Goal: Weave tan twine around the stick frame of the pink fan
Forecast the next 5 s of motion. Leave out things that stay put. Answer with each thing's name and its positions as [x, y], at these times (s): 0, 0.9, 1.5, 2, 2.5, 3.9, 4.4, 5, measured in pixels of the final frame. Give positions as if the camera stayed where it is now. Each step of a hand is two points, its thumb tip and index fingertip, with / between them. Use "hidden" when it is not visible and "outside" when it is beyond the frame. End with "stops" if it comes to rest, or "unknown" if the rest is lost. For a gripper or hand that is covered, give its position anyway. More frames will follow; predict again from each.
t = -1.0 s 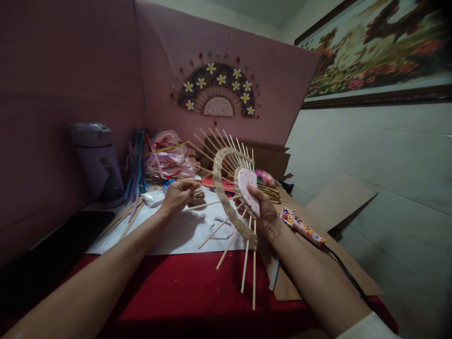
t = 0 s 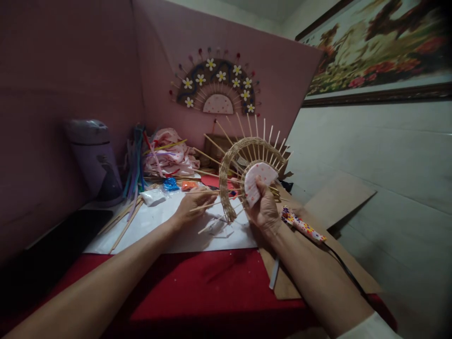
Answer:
left hand: [219, 199]/[221, 197] [229, 209]/[229, 214] [228, 210]/[227, 216] [224, 204]/[228, 206] [224, 205]/[225, 211] [222, 204]/[220, 210] [227, 205]/[224, 216] [223, 201]/[220, 208]

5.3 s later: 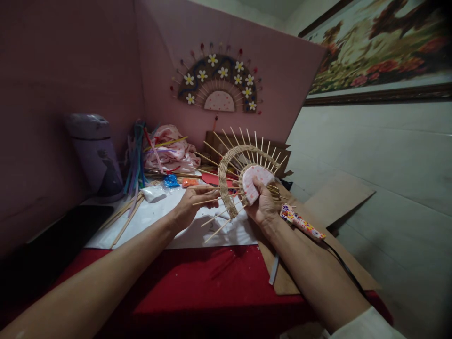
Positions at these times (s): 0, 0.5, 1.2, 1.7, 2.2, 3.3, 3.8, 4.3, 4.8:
pink fan with stick frame: [249, 179] [245, 181] [243, 182] [241, 183] [240, 184] [239, 186] [239, 185] [237, 187] [236, 188]
left hand: [221, 193]/[221, 199] [219, 192]/[220, 192] [218, 192]/[219, 193] [217, 192]/[219, 193] [216, 194]/[217, 196] [219, 196]/[216, 206] [220, 196]/[217, 205] [214, 189]/[215, 176] [214, 187]/[211, 177]
right hand: [251, 179]/[248, 176] [248, 180]/[245, 177] [246, 181]/[241, 178] [246, 182]/[245, 178] [245, 182]/[244, 178] [245, 183]/[242, 181] [244, 183]/[241, 181] stops

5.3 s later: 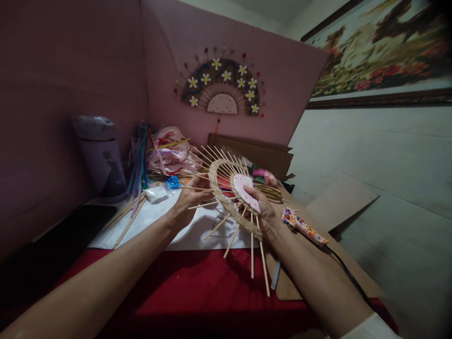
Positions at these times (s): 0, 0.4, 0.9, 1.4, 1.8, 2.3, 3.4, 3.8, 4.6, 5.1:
left hand: [217, 194]/[215, 180] [212, 186]/[207, 182] [201, 175]/[197, 178] [195, 172]/[193, 176] [193, 171]/[189, 175] [188, 167]/[184, 174] [185, 165]/[182, 170] [188, 168]/[186, 171] [185, 169]/[182, 173] [184, 170]/[181, 174]
right hand: [243, 188]/[235, 189] [247, 184]/[237, 185] [246, 184]/[237, 184] [240, 193]/[233, 190] [241, 193]/[234, 191] [240, 193]/[233, 190] [240, 194]/[232, 191] [243, 191]/[236, 188] [238, 197]/[232, 194] [238, 197]/[233, 192]

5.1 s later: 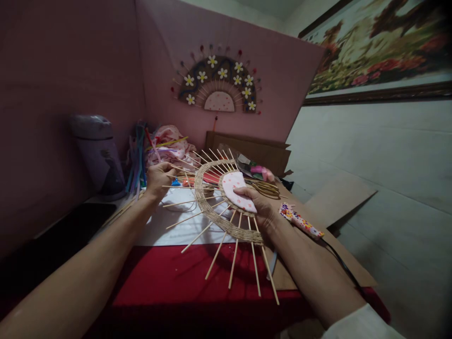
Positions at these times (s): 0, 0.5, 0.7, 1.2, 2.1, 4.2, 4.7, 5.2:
pink fan with stick frame: [225, 194] [225, 193] [225, 194] [226, 193] [225, 193] [261, 168] [243, 181] [221, 180]
left hand: [181, 168]/[179, 172] [184, 168]/[178, 173] [181, 166]/[178, 171] [179, 168]/[177, 170] [193, 174]/[186, 181] [230, 189]/[236, 190] [222, 186]/[223, 185] unknown
right hand: [235, 192]/[230, 188] [234, 192]/[230, 189] [235, 192]/[231, 188] [234, 192]/[228, 190] [235, 192]/[227, 191] [258, 174]/[252, 172] [219, 193]/[217, 191] unknown

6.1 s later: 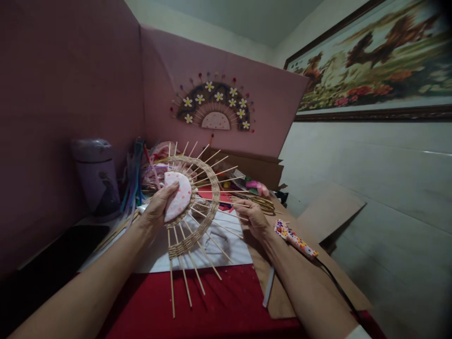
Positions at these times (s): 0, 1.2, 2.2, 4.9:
pink fan with stick frame: [187, 198] [181, 196] [191, 205] [204, 188]
left hand: [180, 186]/[183, 184] [174, 184]/[174, 181] [188, 193]/[194, 194] [202, 185]/[205, 185]
right hand: [235, 206]/[235, 207] [233, 208]/[234, 212] [224, 214]/[222, 213] [230, 208]/[230, 207]

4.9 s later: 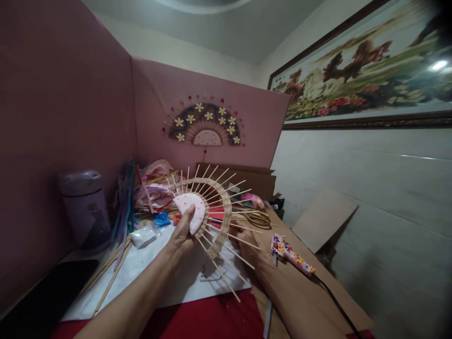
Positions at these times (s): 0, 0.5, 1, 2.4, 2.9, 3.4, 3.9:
pink fan with stick frame: [198, 209] [189, 203] [181, 202] [180, 200] [187, 201] stops
tan twine: [232, 229] [227, 227] [231, 224] [225, 228] [223, 234] stops
left hand: [197, 207]/[200, 206] [187, 205]/[188, 202] [181, 203]/[180, 199] [181, 206]/[181, 199] [188, 210]/[186, 199] stops
right hand: [226, 229]/[226, 228] [226, 226]/[225, 230] [236, 220]/[232, 226] [226, 232]/[233, 234] [223, 240]/[222, 238] unknown

